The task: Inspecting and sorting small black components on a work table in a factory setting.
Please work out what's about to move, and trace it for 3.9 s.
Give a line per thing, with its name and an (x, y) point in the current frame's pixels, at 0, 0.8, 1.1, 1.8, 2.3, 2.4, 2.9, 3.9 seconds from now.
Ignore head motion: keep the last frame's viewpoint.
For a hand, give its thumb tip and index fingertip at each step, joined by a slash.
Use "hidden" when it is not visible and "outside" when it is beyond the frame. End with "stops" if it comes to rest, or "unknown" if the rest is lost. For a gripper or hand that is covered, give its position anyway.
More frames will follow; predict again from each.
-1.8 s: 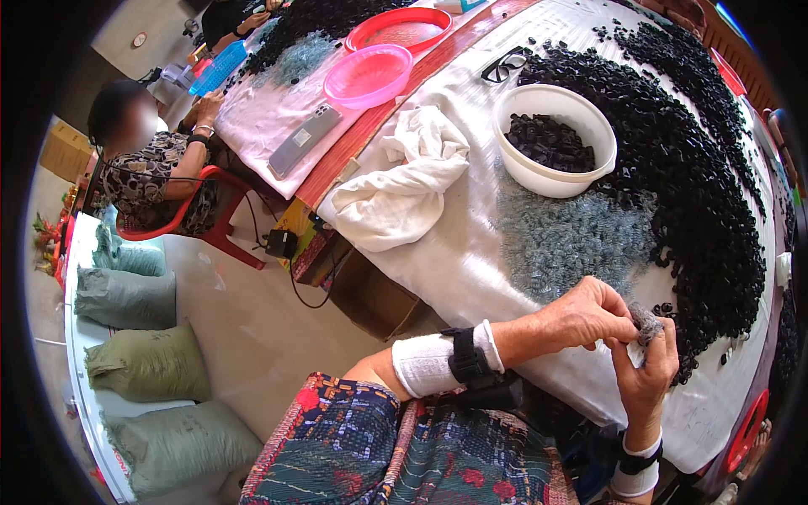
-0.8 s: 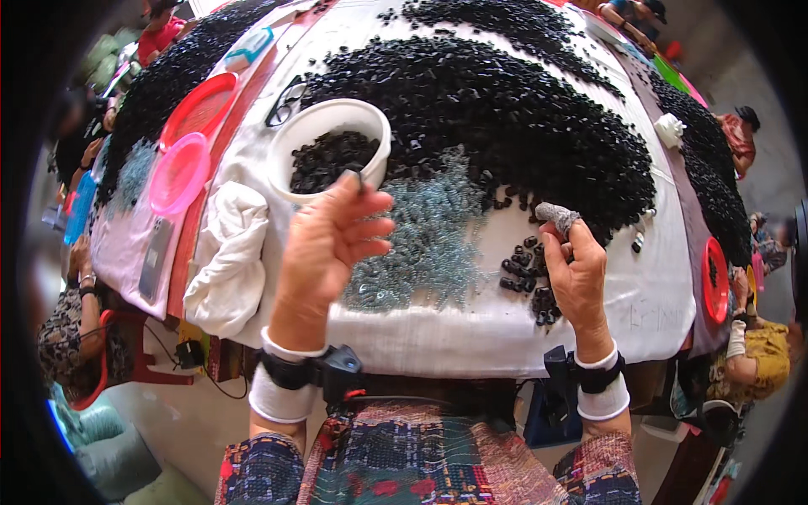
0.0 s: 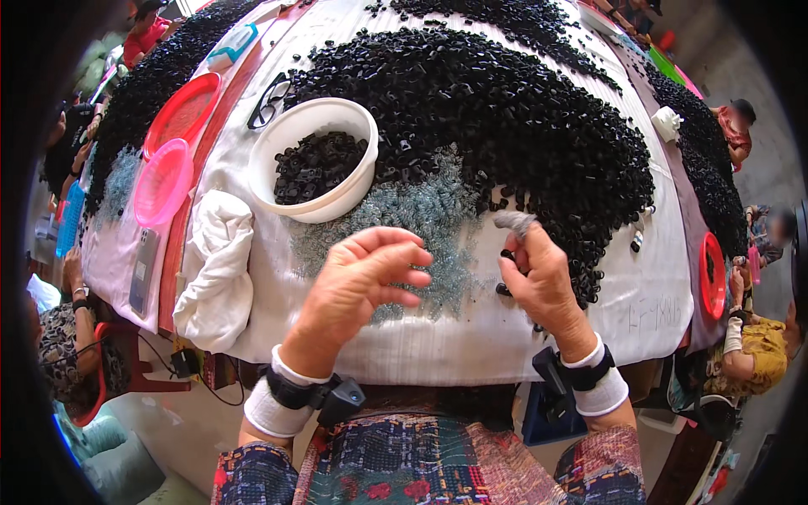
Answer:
small black plastic component: (508, 255) (456, 279) (470, 287) (470, 292) (470, 279) (471, 278) (441, 272) (435, 282)
left hand: (407, 247)/(416, 238) (455, 289)/(450, 280) (472, 295)/(468, 288) (472, 304)/(473, 287) (467, 289)/(470, 279) (467, 289)/(468, 278) (435, 281)/(437, 265) (429, 292)/(430, 277)
right hand: (505, 262)/(505, 229) (499, 283)/(495, 277) (497, 284)/(490, 263) (492, 299)/(481, 281) (501, 277)/(500, 254) (497, 281)/(494, 257) (524, 219)/(511, 186) (538, 221)/(531, 208)

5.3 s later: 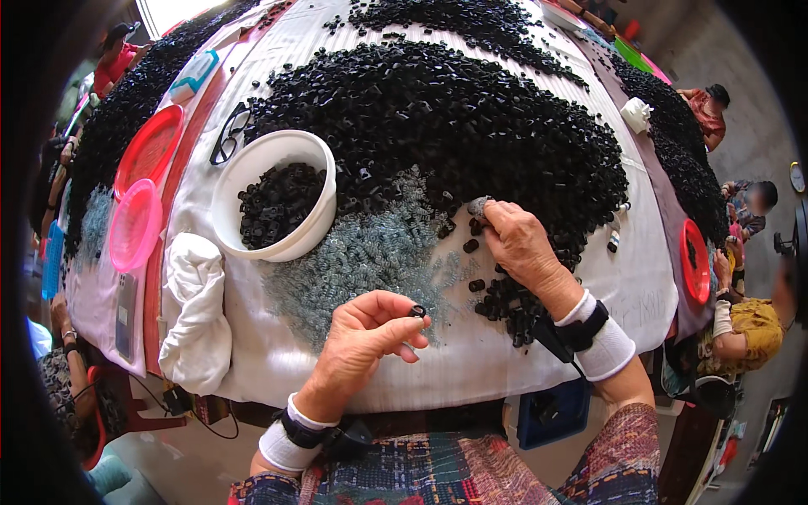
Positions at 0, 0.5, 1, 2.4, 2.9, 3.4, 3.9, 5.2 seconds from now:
small black plastic component: (418, 312) (418, 311) (433, 310) (430, 311) (433, 299) (436, 315) (434, 325) (436, 333)
left hand: (412, 320)/(413, 307) (414, 320)/(415, 308) (427, 322)/(427, 308) (435, 316)/(437, 308) (426, 301)/(440, 301) (431, 314)/(444, 315) (421, 312)/(435, 315) (421, 324)/(431, 323)
right hand: (492, 224)/(486, 212) (499, 232)/(483, 211) (452, 300)/(450, 270) (444, 306)/(445, 303) (438, 324)/(432, 289) (431, 334)/(434, 300) (422, 341)/(438, 319) (424, 339)/(435, 317)

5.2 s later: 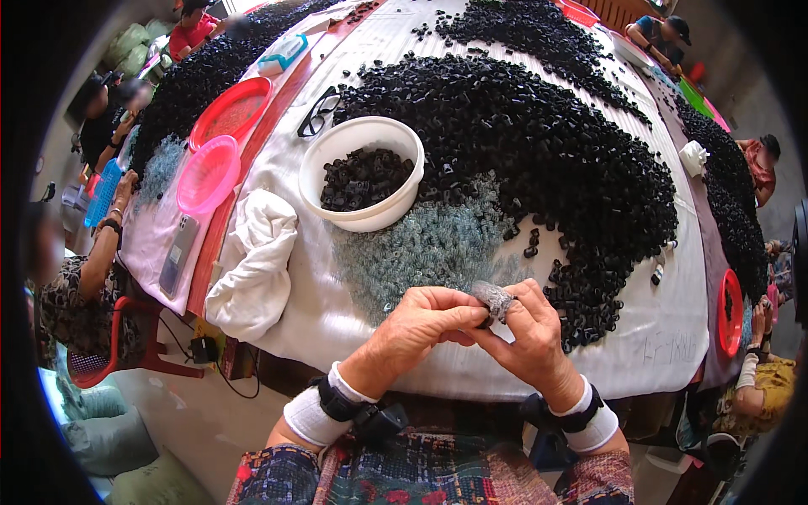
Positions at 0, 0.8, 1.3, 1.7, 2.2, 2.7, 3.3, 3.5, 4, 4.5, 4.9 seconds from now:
small black plastic component: (487, 319) (494, 319) (495, 328) (409, 201) hidden hidden hidden hidden hidden hidden hidden
small black plastic component: hidden hidden hidden hidden hidden hidden (511, 296) (479, 281) (464, 296) stops
left hand: (476, 308)/(484, 310) (485, 316)/(491, 317) (484, 319)/(490, 324) (400, 206)/(419, 212) (379, 200)/(396, 195) (447, 272)/(460, 270) (497, 288)/(503, 282) (467, 271)/(478, 266) (457, 285)/(472, 276) (457, 292)/(466, 280) (456, 299)/(464, 286)
right hand: (474, 325)/(490, 304) (478, 327)/(497, 300) (482, 334)/(497, 319) (555, 276)/(555, 259) (539, 270)/(532, 257) (550, 288)/(545, 275) (532, 303)/(534, 281) (560, 310)/(566, 305) (555, 311)/(547, 286) (572, 300)/(570, 275) (563, 293)/(563, 275)

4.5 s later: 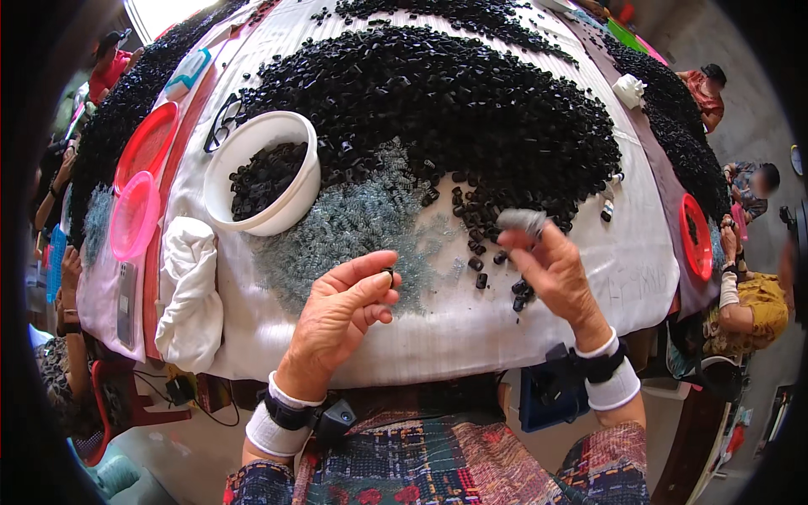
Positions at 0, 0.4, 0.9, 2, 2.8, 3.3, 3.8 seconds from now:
small black plastic component: (388, 274) (385, 279) (394, 283) (444, 289) (430, 277) stops
left hand: (379, 277)/(388, 261) (380, 284)/(387, 267) (386, 290)/(388, 277) (442, 301)/(442, 284) (431, 288)/(429, 274) stops
right hand: (513, 257)/(505, 230) (502, 251)/(498, 232) (461, 279)/(457, 275) (456, 285)/(464, 214) (538, 277)/(569, 240) (588, 299)/(613, 282) (564, 248)/(572, 232)

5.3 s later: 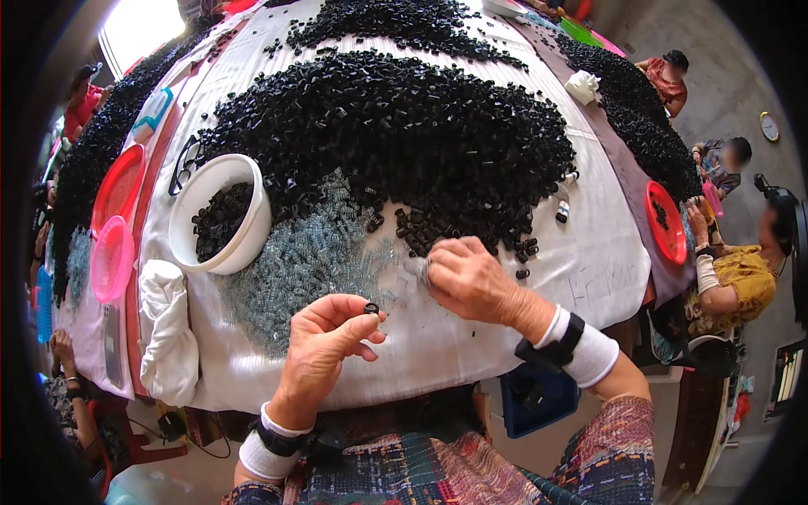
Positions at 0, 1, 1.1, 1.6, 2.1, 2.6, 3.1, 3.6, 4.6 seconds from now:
small black plastic component: (371, 308) (353, 304) (357, 302) (369, 302) (384, 307) (385, 312) (378, 305) (379, 315) (385, 321)
small black plastic cap: hidden hidden hidden hidden (410, 282) (387, 306) (380, 299) hidden hidden
left hand: (369, 317)/(369, 305) (352, 312)/(351, 302) (355, 311)/(355, 301) (367, 311)/(367, 301) (384, 320)/(381, 304) (389, 322)/(383, 307) (382, 314)/(378, 301) (369, 315)/(378, 310) (376, 320)/(383, 319)
right hand: (434, 289)/(435, 277) (463, 234)/(462, 228) (470, 243)/(468, 237) (468, 250)/(462, 243) (424, 279)/(421, 245) (400, 309)/(394, 286) (398, 310)/(393, 299) (376, 339)/(372, 296) (380, 333)/(384, 306)

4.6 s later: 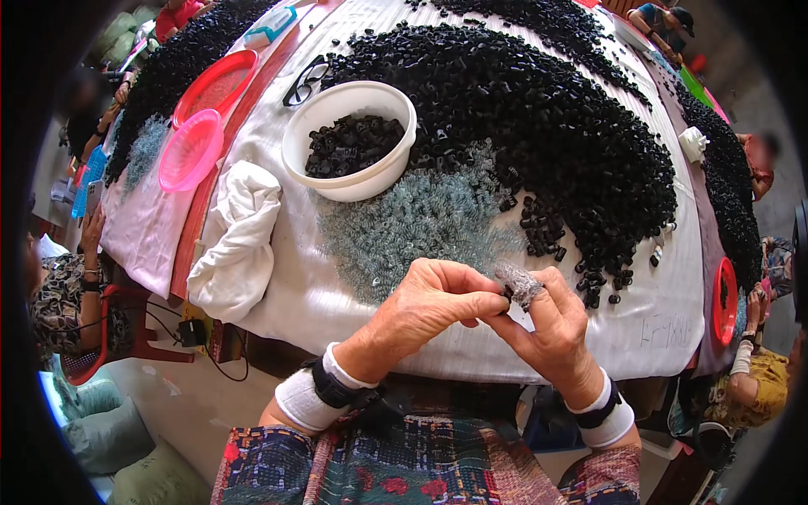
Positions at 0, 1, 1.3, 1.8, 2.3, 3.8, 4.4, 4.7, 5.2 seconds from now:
small black plastic component: (505, 300) (497, 293) (494, 286) (497, 281) (498, 254) (504, 291) (508, 291) (506, 284) (498, 289)
left hand: (501, 297)/(501, 298) (497, 300)/(496, 293) (498, 300)/(498, 292) (497, 293)/(496, 283) (489, 258)/(497, 255) (497, 286)/(500, 286) (504, 290)/(505, 292) (507, 291)/(509, 289) (495, 301)/(495, 287)
right hand: (490, 310)/(512, 286) (506, 292)/(508, 273) (501, 289)/(504, 269) (507, 283)/(512, 263) (491, 286)/(506, 237) (493, 298)/(511, 264) (495, 299)/(508, 268) (513, 290)/(507, 266) (511, 286)/(508, 266)

